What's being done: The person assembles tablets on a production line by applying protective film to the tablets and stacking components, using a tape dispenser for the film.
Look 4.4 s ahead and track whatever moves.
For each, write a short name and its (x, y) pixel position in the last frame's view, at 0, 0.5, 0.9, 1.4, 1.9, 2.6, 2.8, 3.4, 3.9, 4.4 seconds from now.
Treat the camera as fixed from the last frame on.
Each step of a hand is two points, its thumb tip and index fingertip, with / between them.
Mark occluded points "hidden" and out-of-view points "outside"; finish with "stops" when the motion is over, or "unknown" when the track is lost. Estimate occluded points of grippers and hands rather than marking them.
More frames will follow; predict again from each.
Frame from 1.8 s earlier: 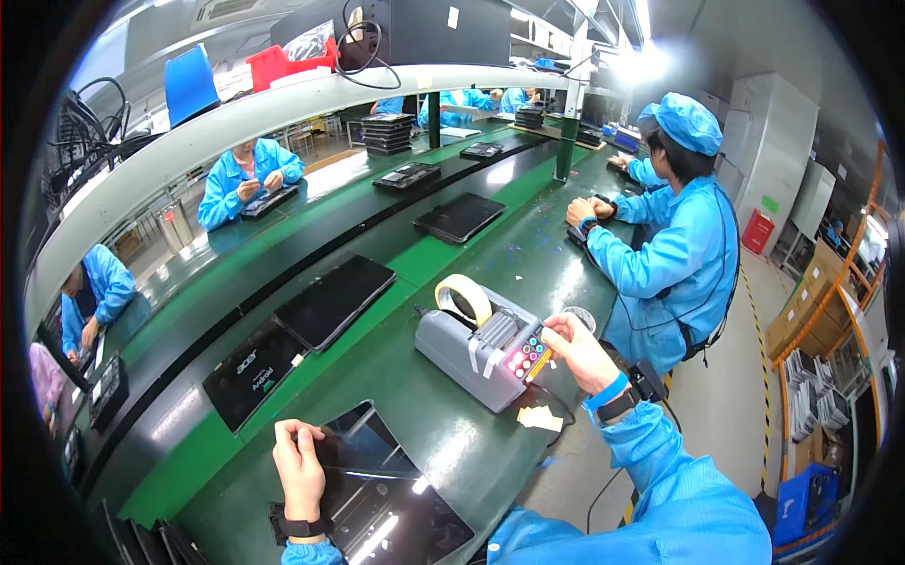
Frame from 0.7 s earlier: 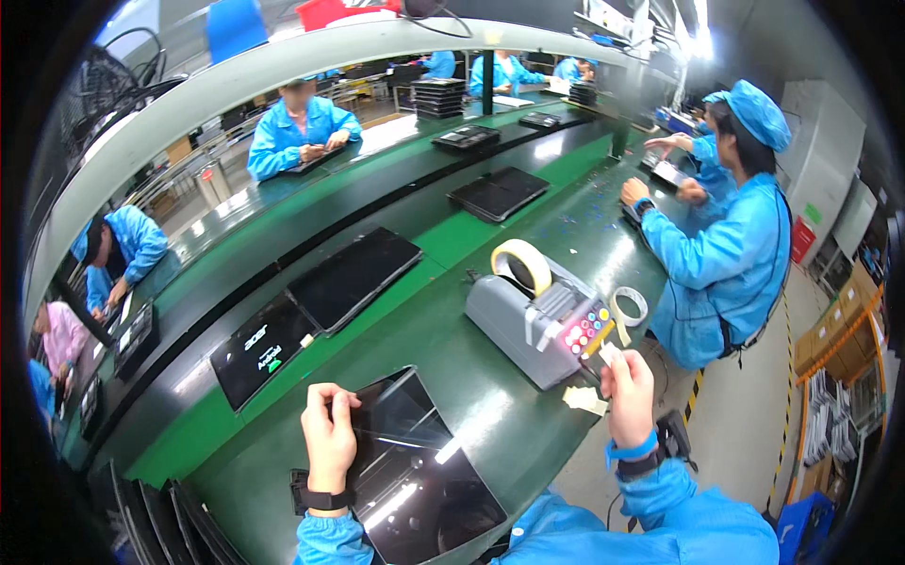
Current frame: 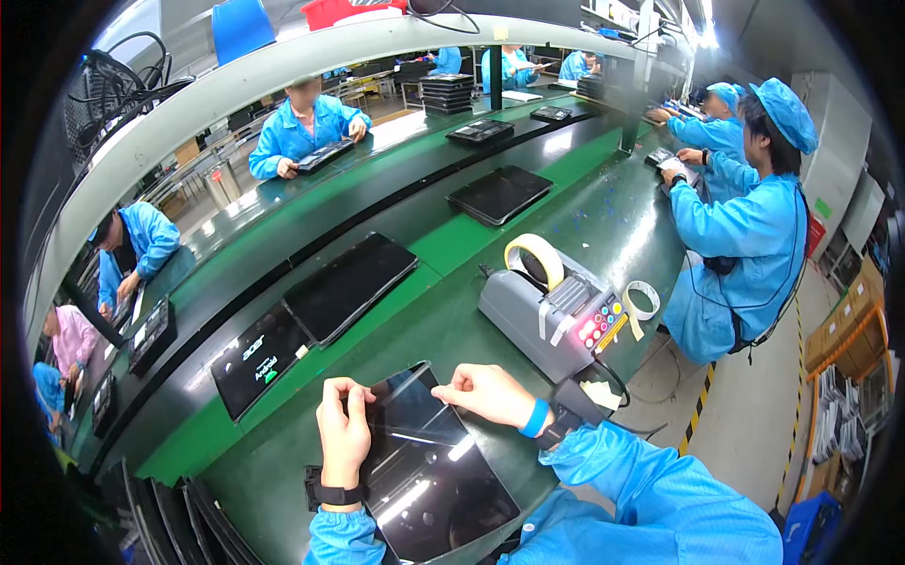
black tablet with clear film: (431, 466) (433, 459) (428, 464) (413, 452) (386, 505) (505, 518) (494, 507) outside outside outside
small piece of masking tape: (438, 393) (449, 390) hidden hidden hidden (577, 501) (569, 505) (543, 543) hidden hidden
small piece of masking tape: hidden hidden hidden hidden hidden hidden (597, 342) (490, 441) (412, 482) (395, 487)
left hand: (359, 387)/(359, 389) (444, 430)/(440, 397) (445, 429)/(439, 394) (372, 470)/(327, 441) (326, 523)/(298, 513) outside/(320, 553) (343, 561)/(318, 547) (383, 543)/(353, 528) (394, 536)/(368, 518) (381, 536)/(354, 519)
right hand: (449, 386)/(467, 389) (467, 397)/(467, 391) (447, 389)/(457, 391) (461, 360)/(452, 384) (526, 413)/(525, 435) (610, 308)/(608, 306) (629, 334)/(611, 345) (509, 484)/(515, 464) (409, 534)/(406, 497) (392, 527)/(394, 506)

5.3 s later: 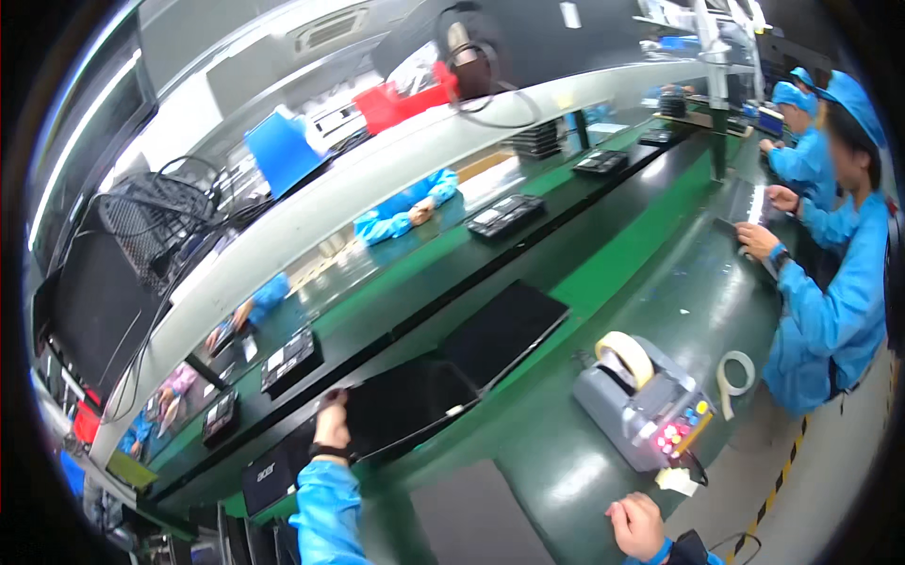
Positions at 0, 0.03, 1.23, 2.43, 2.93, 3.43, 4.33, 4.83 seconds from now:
black tablet with clear film: (407, 404) (408, 402) (357, 522) stops
black tablet with clear film: hidden hidden (309, 447) (379, 485) (486, 545) (484, 547) (513, 536) (517, 537)
small piece of masking tape: (454, 411) (455, 406) (396, 534) stops
left hand: (347, 388)/(347, 385) (354, 385)/(355, 382) (286, 463)/(283, 483) (384, 555)/(368, 533) outside (439, 552)/outside (480, 461)/(475, 455) (476, 461)/(470, 458)
right hand: (619, 507)/(616, 516) (620, 511)/(617, 518) (630, 506)/(628, 514) (503, 505)/(486, 498) (505, 521)/(539, 514) (522, 507)/(549, 517) (694, 466)/(688, 476) (704, 393)/(703, 390)

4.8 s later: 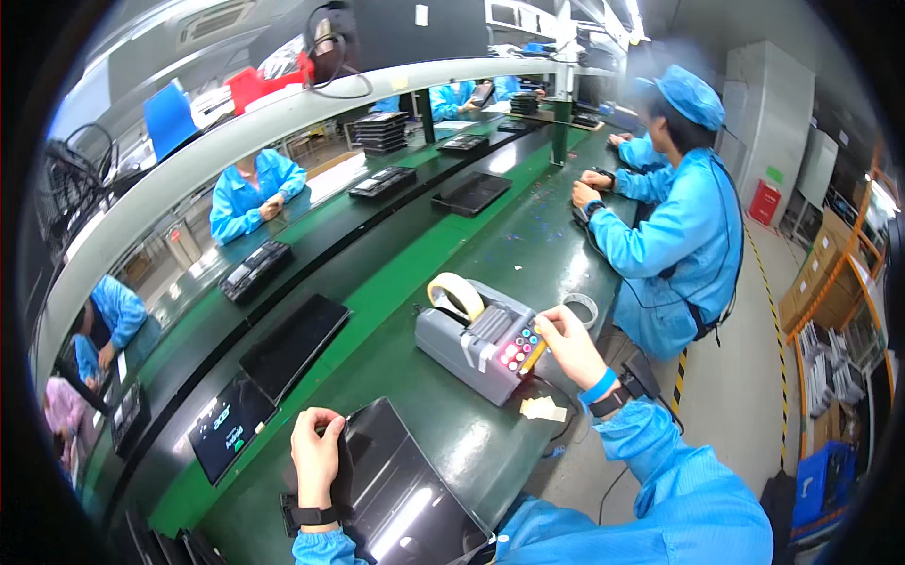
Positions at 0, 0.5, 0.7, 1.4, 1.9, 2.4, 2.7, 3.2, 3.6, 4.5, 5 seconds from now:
black tablet with clear film: (403, 492) (401, 489) (404, 487) (405, 486) (399, 488) (401, 488) (400, 488) (399, 490) (400, 488) (393, 480) (344, 479)
small piece of masking tape: hidden hidden hidden hidden (539, 370) (407, 417) (403, 424) (407, 418) (403, 418) hidden hidden
left hand: (338, 422)/(333, 422) (329, 432)/(328, 434) (332, 430)/(330, 432) (329, 431)/(326, 434) (329, 434)/(328, 435) (332, 431)/(328, 431) (332, 429)/(329, 431) (410, 458)/(401, 428) (409, 458)/(401, 429) (369, 487)/(330, 455) (298, 545)/(261, 534)
right hand: (537, 322)/(538, 322) (562, 335)/(556, 337) (537, 321)/(535, 320) (541, 324)/(535, 320) (549, 363)/(543, 370) (404, 409)/(413, 415) (411, 415)/(431, 415) (430, 415)/(433, 410) (408, 426)/(413, 423) (410, 392)/(409, 420) (431, 409)/(426, 438)

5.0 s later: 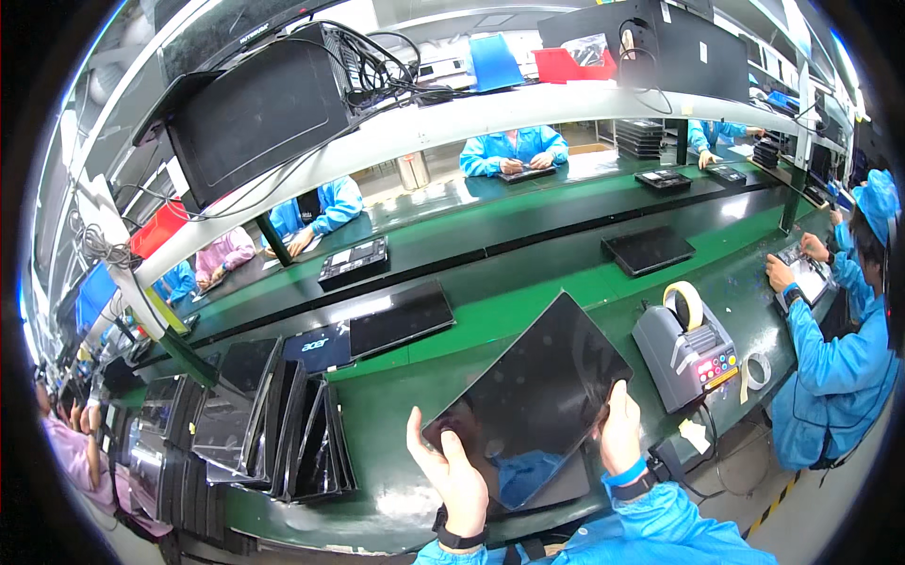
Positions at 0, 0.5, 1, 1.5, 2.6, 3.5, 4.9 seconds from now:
black tablet with clear film: (530, 403) (596, 423) (605, 420) (573, 435) (555, 478) (484, 302) (473, 301)
black tablet with clear film: (400, 319) (400, 319) (400, 319) (400, 319) (400, 319) (400, 319) (315, 324)
small piece of masking tape: hidden (666, 440) (672, 438) (642, 457) hidden (527, 309) (507, 312)
small piece of masking tape: hidden hidden (696, 401) (730, 394) (508, 431) (445, 298) (444, 308)
left hand: (452, 433)/(422, 410) (442, 450)/(427, 429) (447, 445)/(433, 425) (474, 444)/(462, 424) (490, 451)/(482, 427) (428, 295)/(426, 291) (328, 347)/(313, 339)
right hand: (626, 385)/(605, 407) (760, 369)/(756, 371) (736, 368)/(727, 366) (733, 392)/(729, 397) (526, 441)/(525, 427) (638, 410)/(629, 423) (627, 404)/(620, 417)

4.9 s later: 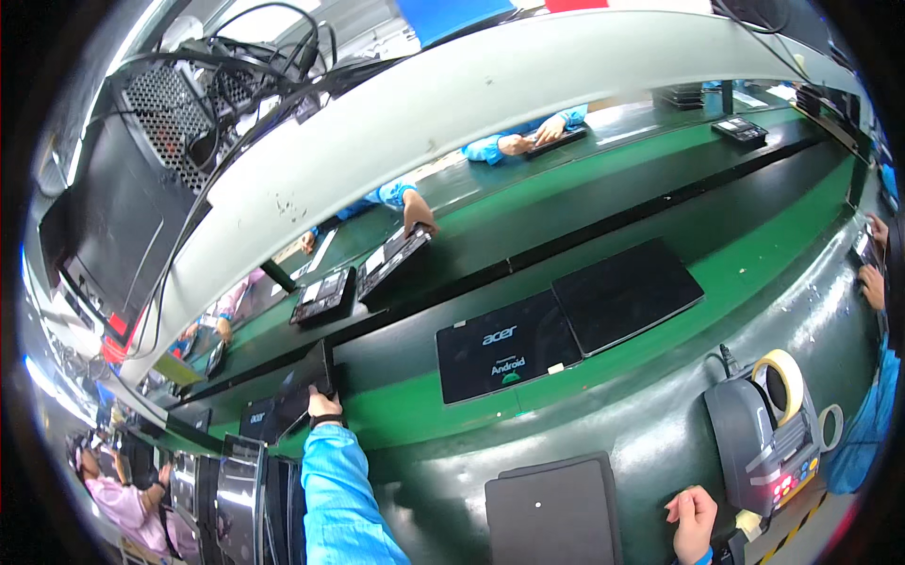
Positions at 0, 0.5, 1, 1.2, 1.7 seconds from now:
black tablet with clear film: (305, 386) (351, 456) outside outside outside
left hand: (333, 393)/(316, 385) (367, 405)/(384, 398) outside outside outside/(521, 560)
right hand: (683, 495)/(672, 508) (649, 530)/(635, 533) outside/(629, 544) outside/(681, 538) (625, 457)/(623, 442)

